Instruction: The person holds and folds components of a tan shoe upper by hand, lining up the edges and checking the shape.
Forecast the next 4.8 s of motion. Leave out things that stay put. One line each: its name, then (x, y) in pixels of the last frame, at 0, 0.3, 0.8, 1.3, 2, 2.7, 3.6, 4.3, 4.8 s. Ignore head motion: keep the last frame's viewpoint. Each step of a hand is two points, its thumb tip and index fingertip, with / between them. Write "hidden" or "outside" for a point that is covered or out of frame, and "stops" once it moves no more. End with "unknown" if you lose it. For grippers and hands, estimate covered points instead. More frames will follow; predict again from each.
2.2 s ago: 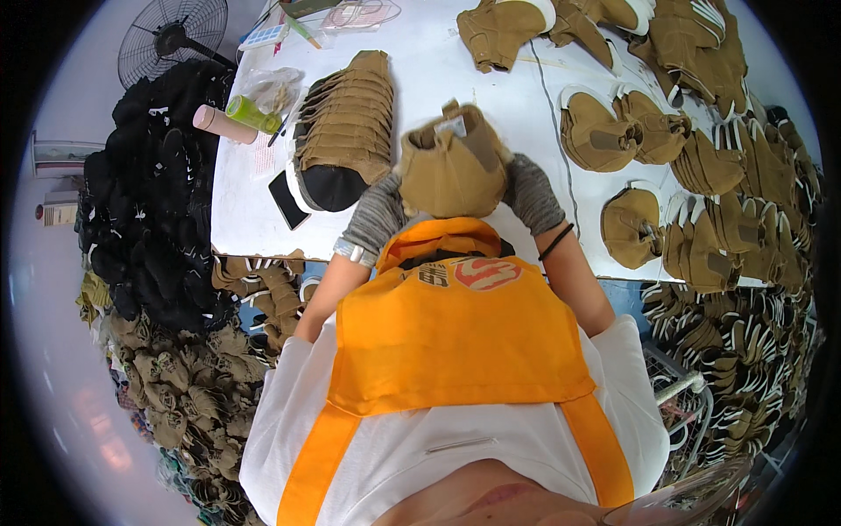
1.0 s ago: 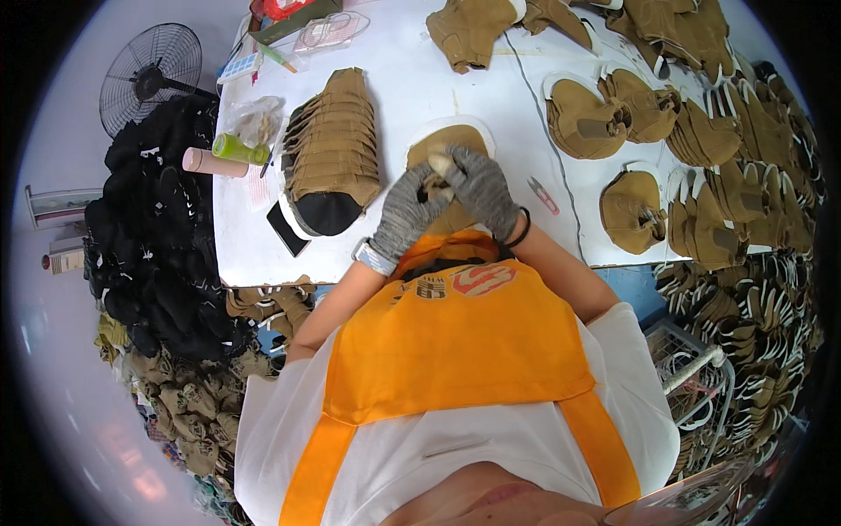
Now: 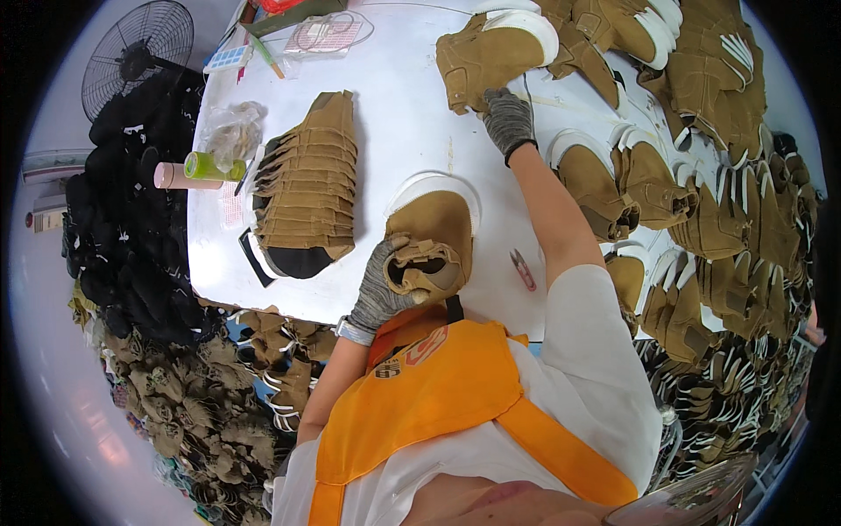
tan shoe upper with white toe edge: (430, 243) (428, 248) (415, 299) (410, 330) stops
tan shoe upper with white toe edge: (493, 57) (491, 81) (489, 191) (367, 368) (278, 347) (250, 384) (283, 401) (327, 312) (363, 383)
pink thread snips: (523, 270) (523, 270) (523, 270) (523, 270) (523, 270) hidden hidden (513, 258) (509, 285)
left hand: (426, 297)/(405, 242) (423, 295)/(404, 240) (408, 300)/(392, 233) (290, 269)/(355, 256) (258, 346)/(275, 255) (244, 342)/(259, 252) (267, 350)/(274, 271) (262, 278)/(297, 250) (306, 335)/(332, 290)
right hand: (484, 112)/(488, 98) (485, 101)/(495, 90) (527, 104)/(532, 102) (500, 298)/(498, 208) (455, 372)/(442, 341) (440, 388)/(401, 363) (448, 371)/(449, 360) (521, 264)/(528, 258) (535, 328)/(546, 286)

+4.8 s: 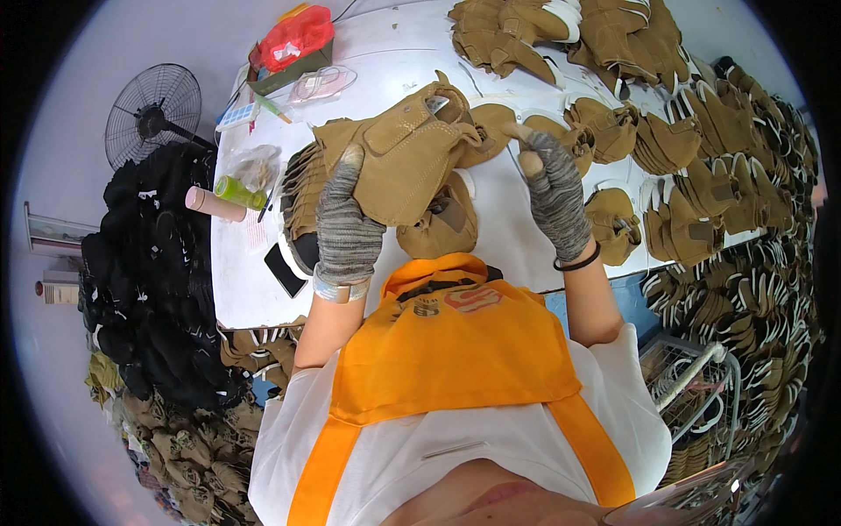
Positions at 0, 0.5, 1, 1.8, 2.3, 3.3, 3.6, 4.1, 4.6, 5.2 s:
tan shoe upper with white toe edge: (403, 151) (414, 160) (416, 168) (437, 190) (439, 188) (408, 172) (390, 180) (389, 185) (408, 177) (403, 180)
pink thread snips: (509, 204) (495, 157) (493, 165) (493, 173) (511, 160) (469, 153) (461, 154) (464, 150) (513, 163) (504, 178)
left hand: (358, 156)/(375, 136) (366, 157)/(384, 136) (373, 165)/(386, 140) (386, 168)/(428, 154) (389, 163)/(423, 153) (423, 197)/(439, 162) (443, 230)/(444, 186) (454, 232)/(461, 202) (418, 224)/(437, 183) (457, 238)/(441, 195)
right hand: (520, 155)/(515, 128) (502, 170)/(494, 129) (506, 178)/(490, 154) (494, 187)/(488, 156) (515, 169)/(505, 141) (475, 173)/(484, 129) (467, 183)/(459, 171) (470, 180)/(461, 168) (474, 165)/(490, 140) (477, 179)/(483, 156)

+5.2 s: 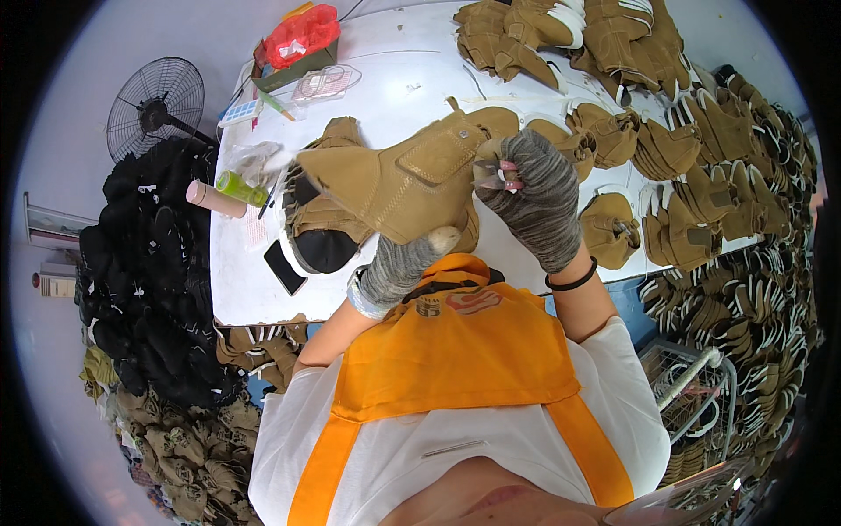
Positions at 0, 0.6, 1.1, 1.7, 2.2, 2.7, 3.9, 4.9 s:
tan shoe upper with white toe edge: (407, 178) (423, 175) (424, 176) (425, 177) (428, 179) (428, 180) (431, 183) (436, 187)
pink thread snips: (507, 178) (552, 168) (484, 167) (484, 166) (488, 170) (489, 168) (501, 165) (510, 171)
left hand: (460, 236)/(445, 193) (413, 197)/(428, 164) (413, 199)/(429, 160) (410, 205)/(421, 171) (410, 196)/(423, 168) (410, 198)/(429, 166) (409, 196)/(423, 169) (412, 201)/(430, 169)
right hand: (483, 177)/(489, 155) (517, 163)/(519, 143) (505, 176)/(489, 134) (504, 180)/(491, 143) (503, 182)/(487, 147) (501, 179)/(485, 149) (530, 172)/(503, 141) (531, 178)/(499, 149)

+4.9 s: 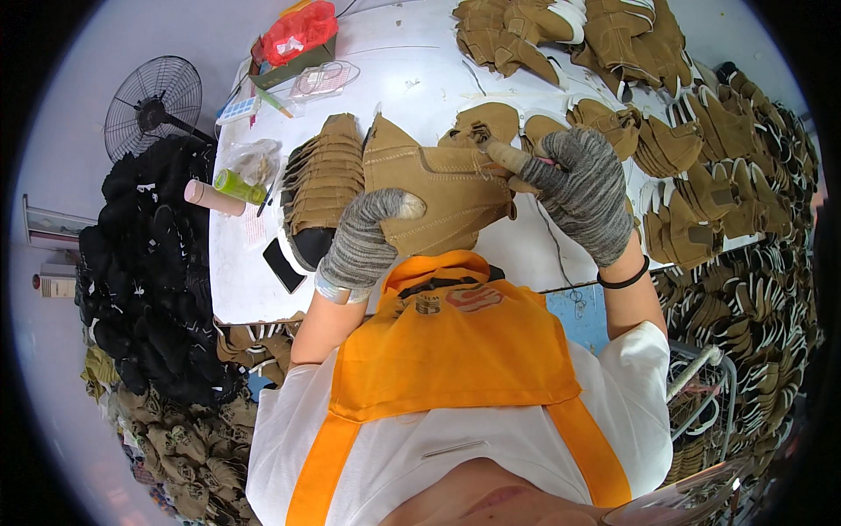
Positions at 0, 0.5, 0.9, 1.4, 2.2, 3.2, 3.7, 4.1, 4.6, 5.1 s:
tan shoe upper with white toe edge: (434, 187) (431, 189) (429, 183) (425, 176) (418, 141) (367, 141) (367, 149) (403, 163) (437, 210) (420, 192)
pink thread snips: (510, 170) (525, 169) (497, 160) (514, 160) hidden (515, 219) hidden hidden hidden hidden
left hand: (409, 201)/(428, 168) (404, 203)/(425, 166) (404, 200)/(416, 168) (408, 195)/(421, 165) (427, 196)/(427, 154) (340, 172)/(357, 150) (366, 181)/(372, 152) (377, 178)/(381, 155) (404, 205)/(403, 210) (394, 215)/(399, 202)
right hand: (531, 177)/(498, 147) (519, 171)/(494, 159) (515, 171)/(495, 142) (520, 175)/(496, 146) (538, 158)/(528, 145) (513, 227)/(521, 219) (514, 210)/(521, 195) (461, 120)/(444, 132) (465, 191)/(469, 198) (462, 207)/(451, 166)

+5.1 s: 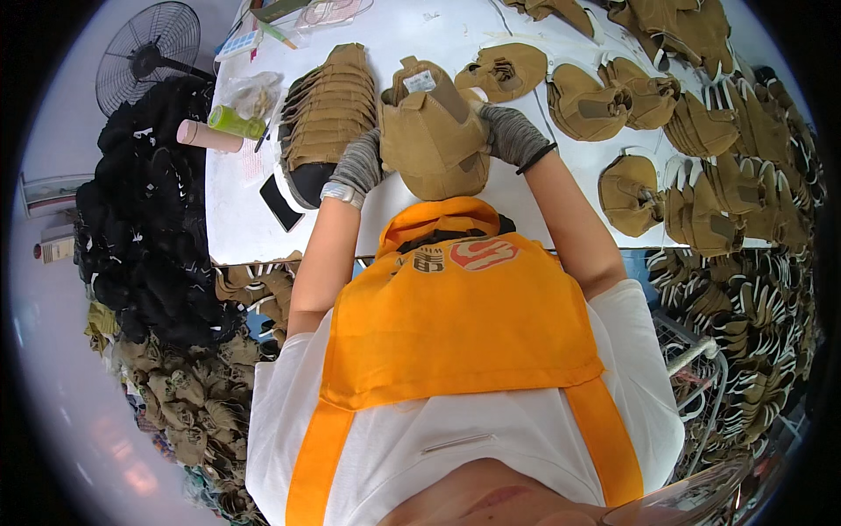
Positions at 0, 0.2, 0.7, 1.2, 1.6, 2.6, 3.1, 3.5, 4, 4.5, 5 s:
tan shoe upper with white toe edge: (431, 129) (415, 99) (441, 153) (443, 151) (444, 147) (446, 145) (446, 154) stops
tan shoe upper with white toe edge: (503, 72) (503, 72) (503, 72) (503, 72) (503, 72) (484, 34) (469, 17) (495, 25) (588, 2) outside outside
left hand: (401, 152)/(407, 138) (393, 144)/(394, 128) (396, 145)/(398, 141) (404, 134)/(392, 116) (457, 158)/(431, 114) (446, 161)/(426, 123) (394, 36)/(422, 41) (419, 49)/(433, 48) (402, 64)/(413, 64) (418, 16)/(463, 14) (452, 87)/(446, 40)
right hand: (477, 148)/(468, 103) (465, 124)/(463, 85) (481, 131)/(478, 137) (487, 118)/(500, 108) (444, 105)/(435, 98) (498, 17)/(502, 7) (528, 13)/(529, 9) (551, 27)/(553, 22) (655, 47)/(653, 39) (610, 48)/(609, 37) (568, 45)/(552, 14)

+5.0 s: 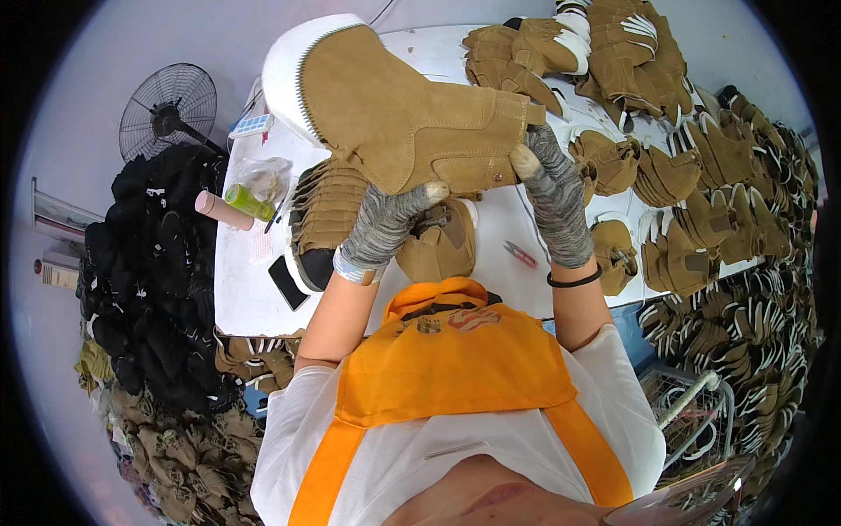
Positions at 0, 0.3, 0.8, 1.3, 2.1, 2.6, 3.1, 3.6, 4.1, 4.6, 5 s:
tan shoe upper with white toe edge: (401, 116) (401, 124) (396, 139) (414, 152) (390, 151) (398, 153) (406, 168) (387, 154) (371, 157) (389, 153) (399, 160)
pink thread snips: (520, 254) (520, 254) (520, 254) (520, 254) (520, 254) (520, 254) (518, 255) (516, 255) (514, 256) (495, 226) (455, 169)
left hand: (439, 189)/(434, 149) (437, 197)/(426, 154) (396, 189)/(412, 146) (386, 178)/(419, 156) (391, 184)/(383, 162) (408, 192)/(395, 166) (416, 203)/(407, 174) (399, 197)/(389, 182) (387, 198)/(383, 174) (405, 201)/(397, 177) (419, 208)/(412, 183)
right hand: (520, 147)/(511, 120) (517, 152)/(502, 134) (503, 162)/(496, 165) (477, 183)/(487, 152) (513, 252)/(523, 245) (506, 220)/(505, 205) (461, 184)/(470, 172) (514, 239)/(519, 228) (518, 257)/(525, 257) (497, 184)/(489, 166) (466, 185)/(462, 152)

